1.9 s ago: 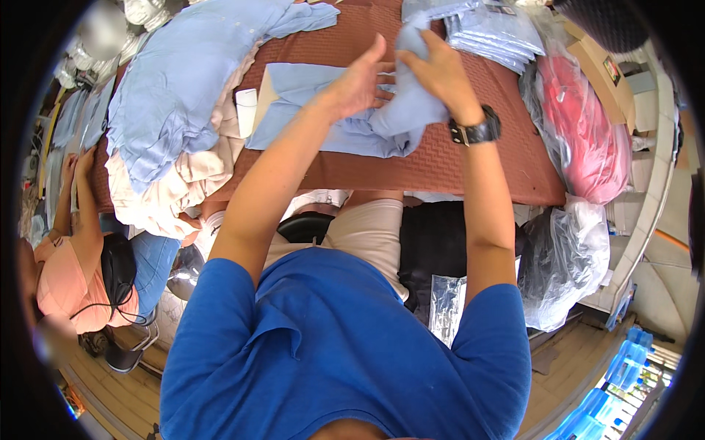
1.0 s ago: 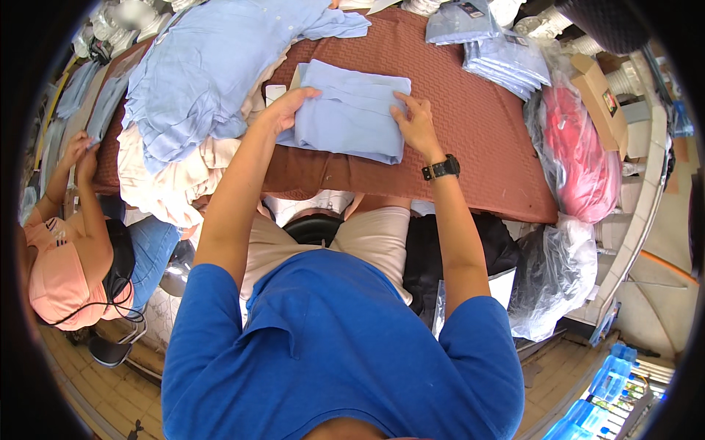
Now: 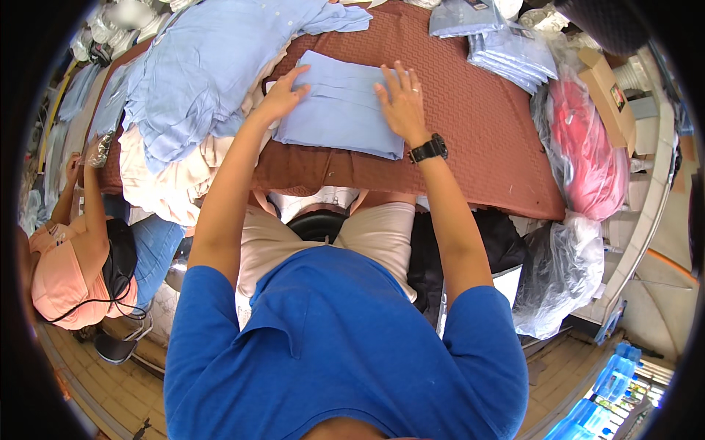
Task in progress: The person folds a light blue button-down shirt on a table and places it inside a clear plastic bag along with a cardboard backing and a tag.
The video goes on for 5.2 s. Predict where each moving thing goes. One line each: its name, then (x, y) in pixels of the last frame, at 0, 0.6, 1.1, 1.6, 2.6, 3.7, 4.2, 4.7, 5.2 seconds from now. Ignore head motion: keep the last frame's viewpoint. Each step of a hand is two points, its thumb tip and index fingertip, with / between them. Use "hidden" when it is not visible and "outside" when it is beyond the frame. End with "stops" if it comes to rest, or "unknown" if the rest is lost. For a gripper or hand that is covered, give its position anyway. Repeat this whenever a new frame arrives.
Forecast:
left hand: (308, 85)/(310, 65) (297, 66)/(290, 53) (284, 125)/(276, 111) (347, 90)/(344, 66) (317, 60)/(314, 59) (317, 104)/(317, 100) (321, 97)/(323, 92) (322, 94)/(325, 90) (328, 96)/(325, 86)
right hand: (376, 91)/(385, 71) (371, 91)/(380, 72) (368, 96)/(387, 75) (371, 95)/(383, 76) (403, 75)/(402, 72) (334, 81)/(339, 80) stops

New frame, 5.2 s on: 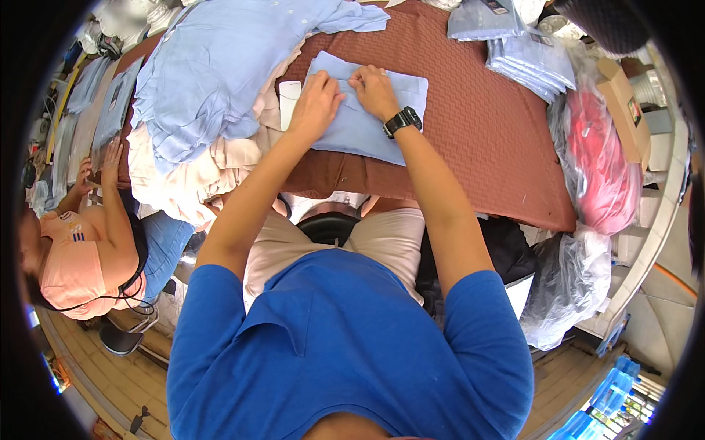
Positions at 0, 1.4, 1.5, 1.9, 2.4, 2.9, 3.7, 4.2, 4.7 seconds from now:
light blue shirt: (356, 112) (358, 109) (358, 109) (358, 109) (358, 109) (358, 109) (357, 109) (411, 29) (404, 103)
left hand: (343, 98)/(340, 89) (300, 101)/(297, 100) (301, 93)/(294, 90) (307, 86)/(300, 79) (359, 105)/(363, 86) (329, 98)/(314, 81) (309, 132)/(293, 132) (355, 4)/outside (343, 137)/(349, 134)
right hand: (352, 81)/(356, 80) (332, 59)/(330, 53) (360, 56)/(357, 47) (368, 119)/(375, 93) (392, 107)/(395, 89) (397, 84)/(406, 67) (323, 66)/(327, 53) (471, 3)/outside (439, 167)/(435, 160)

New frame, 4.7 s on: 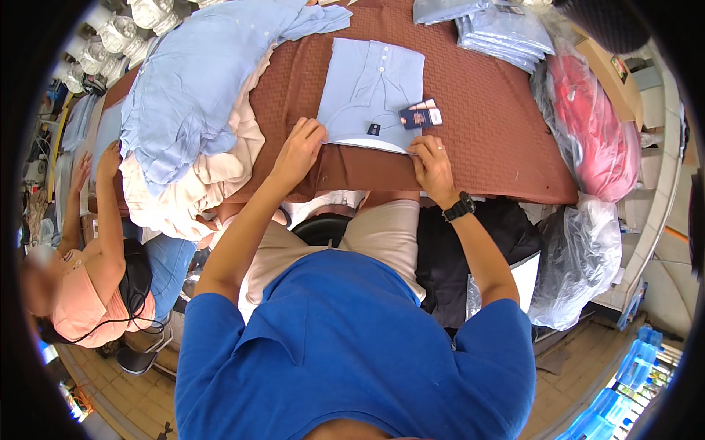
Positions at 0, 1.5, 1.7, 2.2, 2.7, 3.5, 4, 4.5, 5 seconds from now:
navy and white hang tag: (420, 115) (415, 123) (418, 124) (423, 122) (375, 79) stops
left hand: (318, 138)/(323, 133) (299, 184)/(301, 186) (307, 232)/(311, 225) (331, 128)/(331, 114) (327, 138)/(326, 123) (355, 145)/(354, 134) (356, 146)/(355, 139) (399, 152)/(413, 119) (338, 76)/(325, 65)
right hand: (420, 153)/(414, 146) (429, 111)/(431, 101) (429, 125)/(433, 106) (433, 122)/(432, 112) (384, 70)/(386, 56) (408, 143)/(405, 136) (413, 157)/(412, 153) (416, 146)/(419, 140) (421, 97)/(424, 101)

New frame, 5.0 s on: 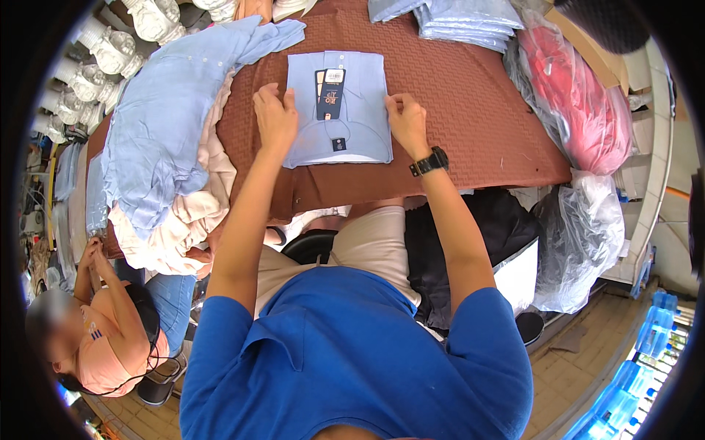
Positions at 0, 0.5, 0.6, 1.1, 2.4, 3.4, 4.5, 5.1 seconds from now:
light blue shirt: (337, 109) (335, 108) (335, 108) (335, 108) (336, 108) (346, 133) stops
clear plastic bag: hidden hidden hidden hidden hidden hidden (474, 22) (377, 72)
left hand: (300, 94)/(286, 84) (303, 76)/(295, 60) (324, 71)/(321, 51) (340, 81)/(335, 61) (299, 156)/(281, 148) (298, 193)/(280, 197) (354, 21)/outside (360, 15)/(360, 12)
right hand: (389, 100)/(394, 103) (366, 75)/(380, 59) (351, 69)/(364, 50) (347, 81)/(360, 62) (385, 147)/(400, 145) (422, 102)/(440, 98) outside (378, 47)/(377, 39)

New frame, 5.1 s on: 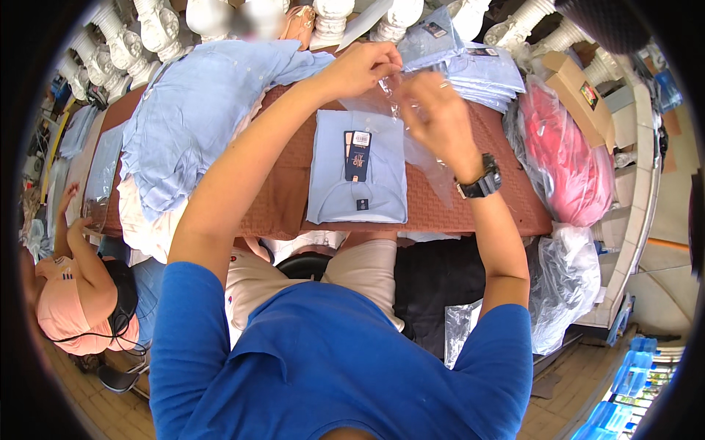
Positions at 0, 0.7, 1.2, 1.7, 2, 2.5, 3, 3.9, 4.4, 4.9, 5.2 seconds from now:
light blue shirt: (358, 166) (358, 166) (358, 166) (358, 166) (358, 166) (358, 166) (362, 167) (373, 173) (372, 175) stops
clear plastic bag: (402, 119) (391, 75) (379, 86) (338, 105) (331, 89) (376, 82) (367, 76) (364, 81) (364, 94) stops
left hand: (396, 68)/(396, 65) (332, 15)/(335, 9) (328, 117)/(327, 104) (289, 120)/(280, 120) (298, 128)/(292, 133) (361, 120)/(378, 108) (363, 97)/(364, 92) (355, 112)/(361, 96) (381, 136)/(404, 119) (360, 145)/(382, 127) (352, 119)/(372, 109)
right hand: (408, 99)/(409, 93) (391, 116)/(383, 120) (409, 98)/(414, 91) (376, 74)/(371, 57) (382, 41)/(369, 23) (425, 85)/(427, 83) (378, 133)/(385, 134) (404, 147)/(403, 141) (396, 139)/(397, 131) stops

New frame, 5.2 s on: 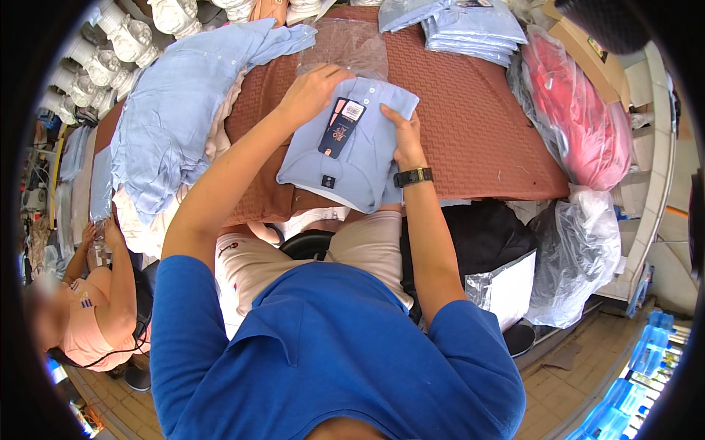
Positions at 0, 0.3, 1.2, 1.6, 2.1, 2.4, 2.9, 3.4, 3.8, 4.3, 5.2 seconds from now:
light blue shirt: (350, 143) (344, 144) (344, 144) (345, 144) (350, 140) (349, 139) (341, 140) (342, 139) (343, 139) (341, 136) (337, 138)
clear plastic bag: (344, 54) (341, 52) (345, 58) (349, 57) (355, 60) (356, 65) (358, 60) (352, 54) (354, 52) (353, 49) (347, 59)
left hand: (333, 87)/(353, 73) (337, 80)/(372, 60) (367, 100)/(396, 79) (370, 107)/(399, 91) (364, 113)/(395, 100) (349, 127)/(367, 116) (307, 88)/(309, 86) (319, 78)/(310, 74) (336, 71)/(330, 67) (326, 68)/(323, 72) (310, 99)/(317, 92)
right hand: (384, 106)/(390, 98) (377, 107)/(385, 94) (384, 97)/(390, 81) (388, 98)/(395, 94) (391, 94)/(401, 92) (399, 112)/(411, 108) (336, 112)/(330, 88) (343, 71)/(348, 71) (345, 70)/(348, 72) (342, 87)/(345, 75) (363, 102)/(361, 100)

